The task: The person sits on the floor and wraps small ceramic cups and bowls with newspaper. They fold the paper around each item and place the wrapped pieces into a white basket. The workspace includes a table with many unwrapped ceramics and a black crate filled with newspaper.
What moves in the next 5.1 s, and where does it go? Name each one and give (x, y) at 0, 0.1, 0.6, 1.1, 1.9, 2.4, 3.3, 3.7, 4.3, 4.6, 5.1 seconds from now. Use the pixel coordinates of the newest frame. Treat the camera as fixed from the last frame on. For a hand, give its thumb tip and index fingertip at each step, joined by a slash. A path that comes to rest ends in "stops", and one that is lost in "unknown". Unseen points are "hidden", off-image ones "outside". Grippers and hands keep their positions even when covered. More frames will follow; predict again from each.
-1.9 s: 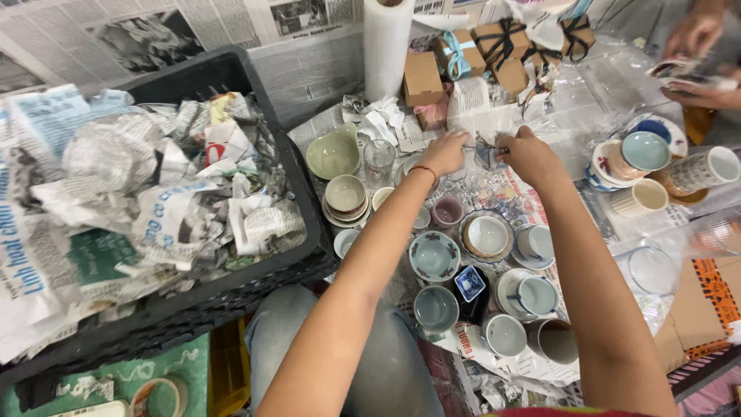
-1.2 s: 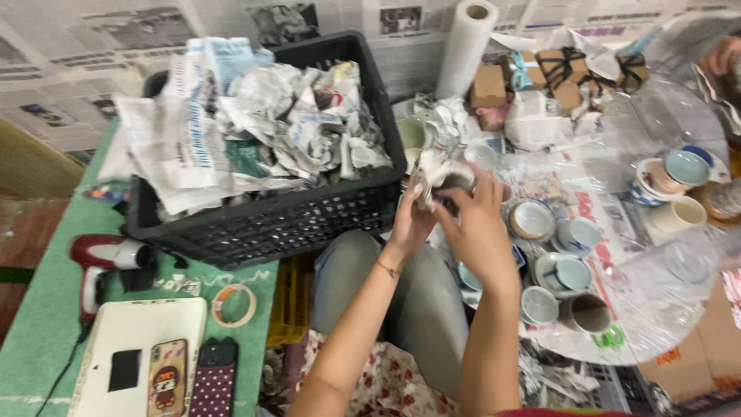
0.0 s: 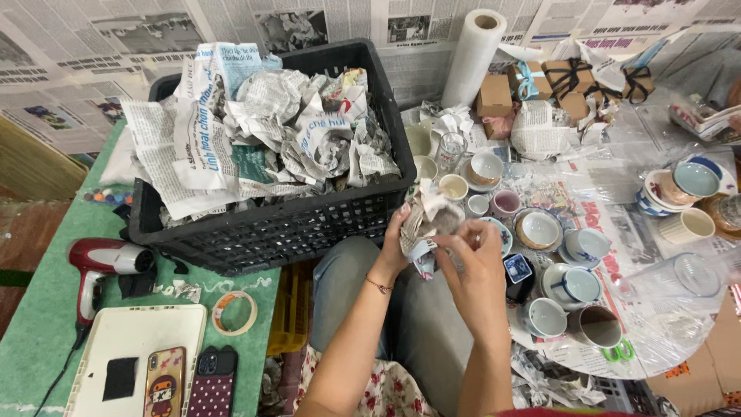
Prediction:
newspaper sheet with light blue advert: (428, 226) (428, 224) (444, 241) (423, 225) (436, 244) (442, 249) (472, 259) (451, 285) (561, 414) (560, 414) outside
white cup with blue floral pattern: hidden hidden hidden (449, 223) (434, 246) (437, 253) (592, 307) (673, 335) (631, 329) (626, 328) (652, 343)
left hand: (406, 207)/(430, 197) (404, 203)/(426, 193) (421, 216)/(444, 209) (417, 221)/(441, 215) (408, 221)/(431, 219) (421, 231)/(444, 233) (437, 243)/(450, 237) (454, 246)/(465, 248) (600, 404)/(614, 346) (593, 397)/(601, 347) (604, 402)/(611, 357)
right hand: (435, 248)/(440, 232) (440, 260)/(442, 249) (456, 248)/(465, 237) (389, 276)/(387, 252) (528, 232)/(532, 233) (454, 267)/(464, 243) (493, 282)/(494, 264) (695, 357)/(705, 355) (646, 345)/(655, 345) (644, 340)/(652, 340) (669, 357)/(678, 358)

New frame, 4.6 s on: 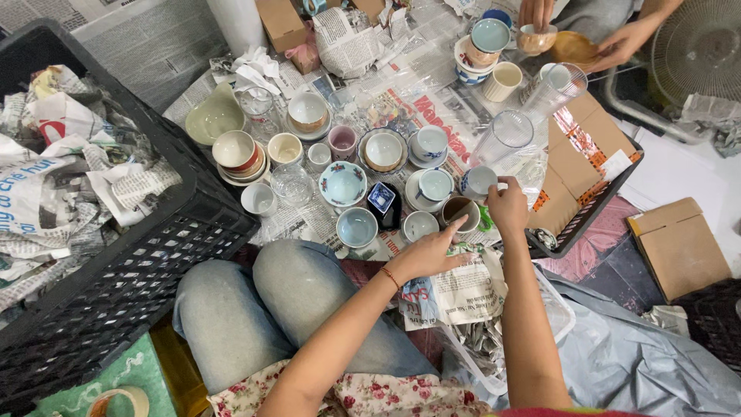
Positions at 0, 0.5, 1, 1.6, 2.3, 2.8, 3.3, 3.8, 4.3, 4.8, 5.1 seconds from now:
newspaper sheet with light blue advert: (454, 290) (461, 292) (449, 263) (326, 218) (323, 233) (322, 217) (283, 200) (214, 160) (231, 158) (265, 167) (264, 161)
white cup with blue floral pattern: (478, 183) (500, 183) (485, 174) stops
left hand: (469, 261)/(461, 215) (477, 259)/(471, 219) (440, 234)/(442, 216) (288, 207)/(271, 176) (274, 216)/(271, 194) (265, 231)/(261, 198) (267, 206)/(243, 181) (220, 214)/(196, 194) (234, 205)/(227, 190) (260, 215)/(254, 184) (247, 212)/(249, 183)
right hand: (492, 186)/(498, 181) (513, 188)/(520, 184) (518, 192)/(513, 182) (335, 177)/(359, 149) (342, 202)/(348, 191) (326, 184)/(327, 170) (296, 187)/(285, 171) (260, 205)/(260, 196) (268, 215)/(275, 208) (286, 209)/(299, 195) (292, 205)/(297, 187)

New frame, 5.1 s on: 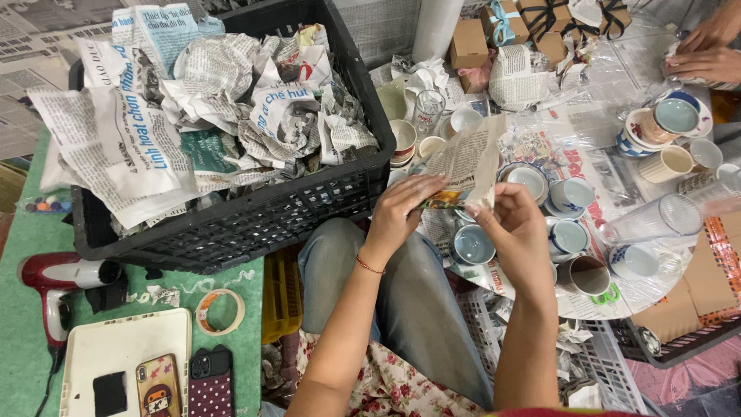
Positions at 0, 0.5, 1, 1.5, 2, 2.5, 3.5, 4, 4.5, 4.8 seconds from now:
newspaper sheet with light blue advert: (465, 166) (472, 205) (454, 210) (489, 198) (501, 208) (484, 222) (490, 251) (492, 261) (512, 241) (507, 228)
left hand: (419, 200)/(444, 177) (440, 206)/(443, 195) (440, 198)/(440, 191) (441, 232)/(438, 170) (441, 225)/(446, 174) (449, 220)/(454, 189) (452, 225)/(457, 198) (454, 215)/(445, 204) (473, 243)/(484, 208) (466, 236)/(472, 193)
right hand: (473, 211)/(485, 198) (461, 235)/(537, 188) (486, 216)/(486, 200) (532, 201)/(522, 195) (534, 206)/(544, 194) (529, 217)/(532, 219) (550, 269)/(523, 260) (521, 262)/(517, 235) (546, 226)/(538, 220) (516, 238)/(515, 229)

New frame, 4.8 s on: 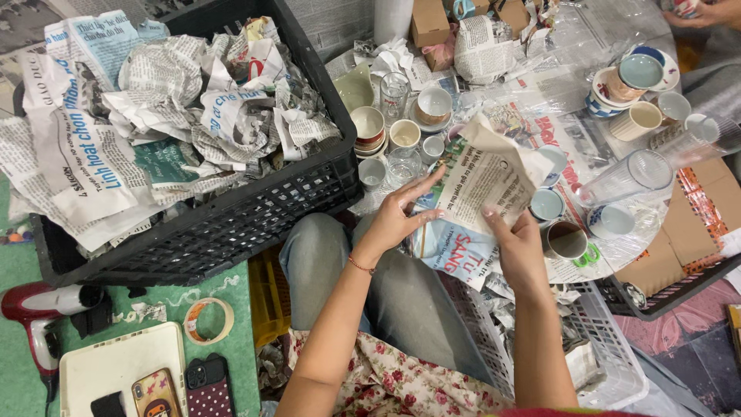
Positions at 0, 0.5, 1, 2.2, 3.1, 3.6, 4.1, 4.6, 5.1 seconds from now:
newspaper sheet with light blue advert: (480, 203) (465, 231) (487, 238) (545, 341) (607, 384) (621, 390) (629, 395) (594, 363) (594, 363)
left hand: (440, 216)/(441, 172) (419, 203)/(439, 203) (446, 231)/(457, 209) (569, 313)/(558, 297) (582, 383)/(593, 373) (558, 376)/(576, 363) (600, 375)/(617, 359) (625, 314)/(648, 301) (455, 166)/(466, 155)
right hand: (491, 211)/(490, 203) (515, 245)/(485, 237) (532, 230)/(523, 206) (566, 326)/(568, 328) (620, 402)/(611, 396) (604, 373)/(645, 403) (595, 359)/(624, 357) (605, 312)/(625, 300) (464, 184)/(467, 164)

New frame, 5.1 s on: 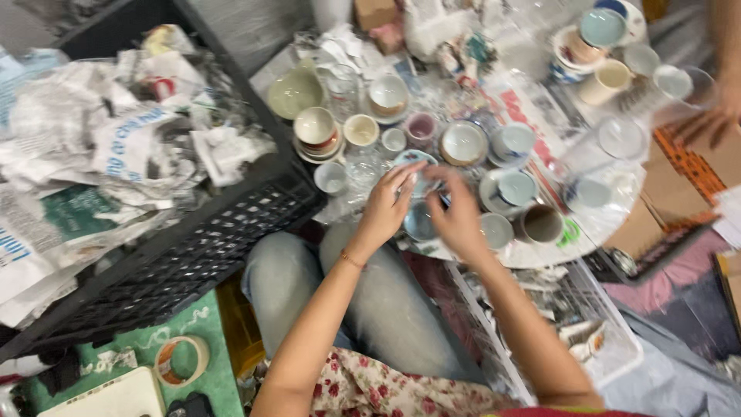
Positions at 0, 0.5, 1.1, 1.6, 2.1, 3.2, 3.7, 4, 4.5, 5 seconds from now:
newspaper sheet with red and teal print: (469, 56) (466, 57) (475, 59) (420, 50) (357, 170) (391, 190) (389, 182) (398, 189) (413, 208) (396, 191)
left hand: (413, 178)/(424, 164) (420, 56)/(429, 51) (425, 52)/(431, 51) (357, 57)/(395, 46) (325, 195)/(343, 174) (325, 185)/(356, 178) (316, 183)/(350, 174) (322, 185)/(350, 175) (347, 195)/(374, 190) (348, 196)/(367, 191)
right hand: (426, 195)/(426, 173) (475, 61)/(481, 55) (491, 59)/(499, 60) (453, 53)/(467, 11) (357, 192)/(363, 182) (372, 201)/(413, 168) (404, 203)/(407, 194) (424, 249)/(423, 241) (416, 224)/(417, 196) (456, 211)/(461, 204)

